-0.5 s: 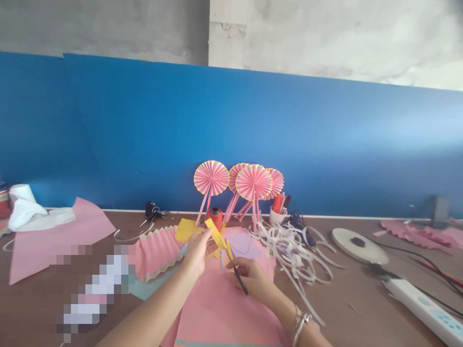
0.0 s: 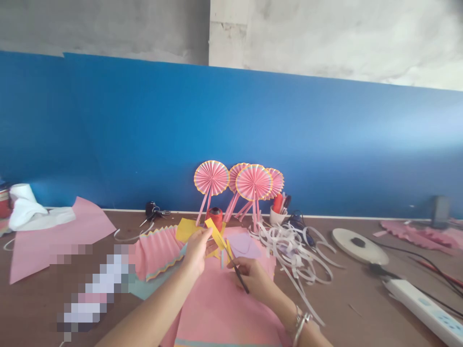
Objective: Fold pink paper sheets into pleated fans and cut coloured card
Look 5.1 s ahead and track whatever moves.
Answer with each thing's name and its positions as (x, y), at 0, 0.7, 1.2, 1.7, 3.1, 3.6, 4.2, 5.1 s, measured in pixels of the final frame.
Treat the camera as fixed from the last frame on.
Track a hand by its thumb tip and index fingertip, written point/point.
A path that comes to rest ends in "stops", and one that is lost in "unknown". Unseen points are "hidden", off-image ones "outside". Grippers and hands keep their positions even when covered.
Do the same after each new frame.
black-handled scissors: (237, 270) (237, 270) (237, 268) hidden (244, 262) (258, 253) stops
small yellow card piece: (216, 234) (216, 234) (223, 241) (223, 241) (222, 246) (215, 248) (208, 250) (208, 250)
left hand: (215, 228)/(211, 232) (215, 227)/(210, 233) (222, 233)/(220, 237) (223, 233)/(221, 239) (224, 239)/(221, 243) (201, 244)/(208, 234) (206, 286)/(222, 271) (214, 299)/(220, 300)

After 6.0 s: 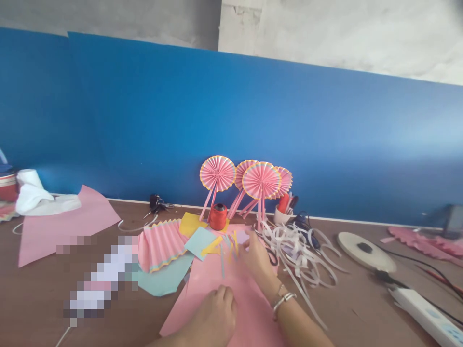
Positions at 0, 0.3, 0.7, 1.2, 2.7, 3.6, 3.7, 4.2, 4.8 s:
thin light blue strip: (223, 263) (223, 263) (224, 259) (222, 242) (229, 243) stops
left hand: (226, 316)/(228, 311) (225, 312)/(230, 310) (228, 314)/(231, 311) (227, 315)/(225, 318) (219, 293)/(229, 296) (208, 246)/(198, 254) (209, 246)/(199, 255) (211, 248)/(200, 256) (209, 245)/(212, 241)
right hand: (243, 247)/(243, 237) (229, 270)/(229, 271) (232, 273)/(229, 272) (237, 270)/(223, 268) (245, 248)/(242, 242) (247, 253)/(245, 258) (248, 255)/(245, 259) (244, 254)/(240, 255) (243, 246)/(238, 249)

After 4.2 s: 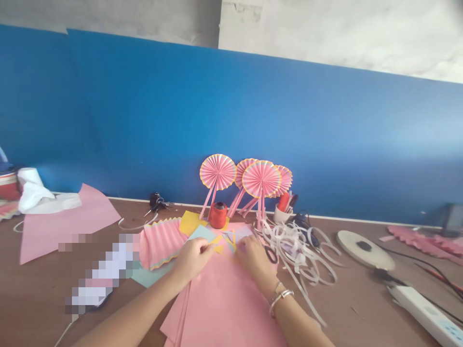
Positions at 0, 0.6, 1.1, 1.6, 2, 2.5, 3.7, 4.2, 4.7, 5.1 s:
thin yellow strip: (234, 246) (232, 249) (217, 248) (211, 267) (205, 274) (204, 272) (204, 267) stops
left hand: (211, 246)/(200, 254) (209, 243)/(212, 240) (213, 242)/(214, 237) (200, 261)/(196, 265) (192, 272)/(189, 276) (191, 270)/(188, 274) (197, 267)/(194, 268) (195, 270)/(194, 269) stops
right hand: (244, 252)/(240, 253) (243, 245)/(238, 247) (234, 254)/(229, 256) (229, 266)/(222, 269) (229, 272)/(222, 272) (229, 272)/(222, 272) (229, 267)/(219, 263) (229, 271)/(221, 264) stops

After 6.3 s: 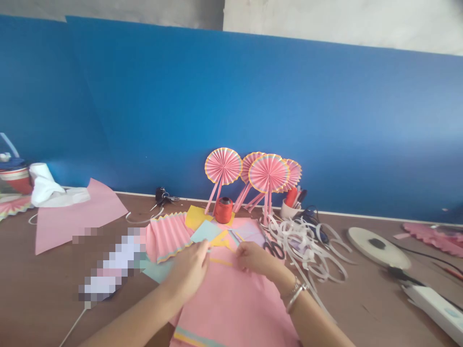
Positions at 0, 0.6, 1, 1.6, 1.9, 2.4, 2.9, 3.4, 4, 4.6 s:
pink sheet with striped edge: (230, 303) (234, 305) (235, 305) (239, 308) (240, 309) (237, 312) stops
thin yellow strip: (220, 261) (207, 267) stops
thin yellow strip: (243, 239) (243, 239) (243, 239) (243, 239) (243, 246) (236, 264) (237, 269) stops
left hand: (204, 257)/(210, 256) (223, 294)/(226, 292) (222, 295)/(232, 285) (224, 307)/(231, 299) (227, 308)/(235, 289) (219, 309)/(229, 305) (213, 301)/(231, 297) (215, 300)/(231, 297) (213, 302)/(232, 297) (215, 299)/(231, 295)
right hand: (242, 266)/(237, 261) (246, 249)/(241, 250) (251, 246)/(245, 246) (250, 245)/(251, 248) (252, 246)/(250, 252) (249, 265)/(245, 263) (251, 269)/(244, 263) stops

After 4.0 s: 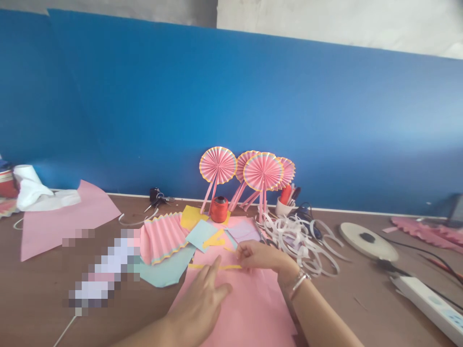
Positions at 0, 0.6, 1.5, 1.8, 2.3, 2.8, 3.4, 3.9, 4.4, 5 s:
pink sheet with striped edge: (231, 309) (231, 309) (231, 309) (231, 309) (231, 309) (231, 309) (229, 310) (229, 309) (229, 310) (203, 294)
thin yellow strip: hidden hidden hidden (246, 256) (246, 256) (246, 256) hidden hidden (248, 254) (258, 256)
left hand: (209, 302)/(228, 295) (211, 298)/(227, 294) (213, 298)/(227, 294) (213, 300)/(228, 294) (213, 300)/(227, 294) (215, 300)/(227, 293) (207, 297)/(222, 293) (208, 295)/(222, 295) (216, 303)/(233, 291) (222, 310)/(235, 293)
right hand: (245, 267)/(239, 261) (245, 268)/(239, 262) (249, 269)/(241, 263) (256, 270)/(247, 264) (258, 272)/(252, 265) (258, 272)/(262, 273) (240, 250)/(235, 251) (236, 235)/(235, 239) (251, 253)/(248, 254) (259, 256)/(256, 247)

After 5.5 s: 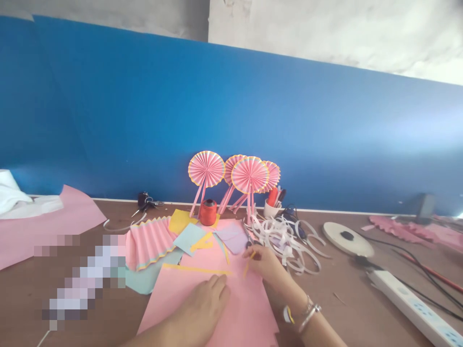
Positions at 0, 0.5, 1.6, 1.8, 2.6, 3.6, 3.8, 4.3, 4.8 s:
pink sheet with striped edge: (188, 304) (187, 306) (188, 309) (188, 309) (188, 309) (190, 309) (190, 308) (202, 307) (203, 305)
thin yellow strip: (248, 263) (244, 261) (236, 270) (236, 270) (235, 270) (231, 265) (231, 265) (231, 263) (233, 260)
left hand: (212, 307)/(228, 294) (213, 302)/(229, 284) (210, 302)/(229, 284) (209, 302)/(229, 283) (212, 306)/(231, 284) (216, 306)/(238, 288) (215, 307)/(240, 290) (205, 269)/(214, 255) (203, 262)/(205, 270)
right hand: (253, 265)/(244, 261) (250, 263)/(245, 261) (246, 272)/(243, 264) (245, 272)/(244, 264) (245, 271)/(243, 264) (238, 265)/(238, 272) (238, 271)/(237, 275) (239, 267)/(241, 270) (241, 262)/(240, 270)

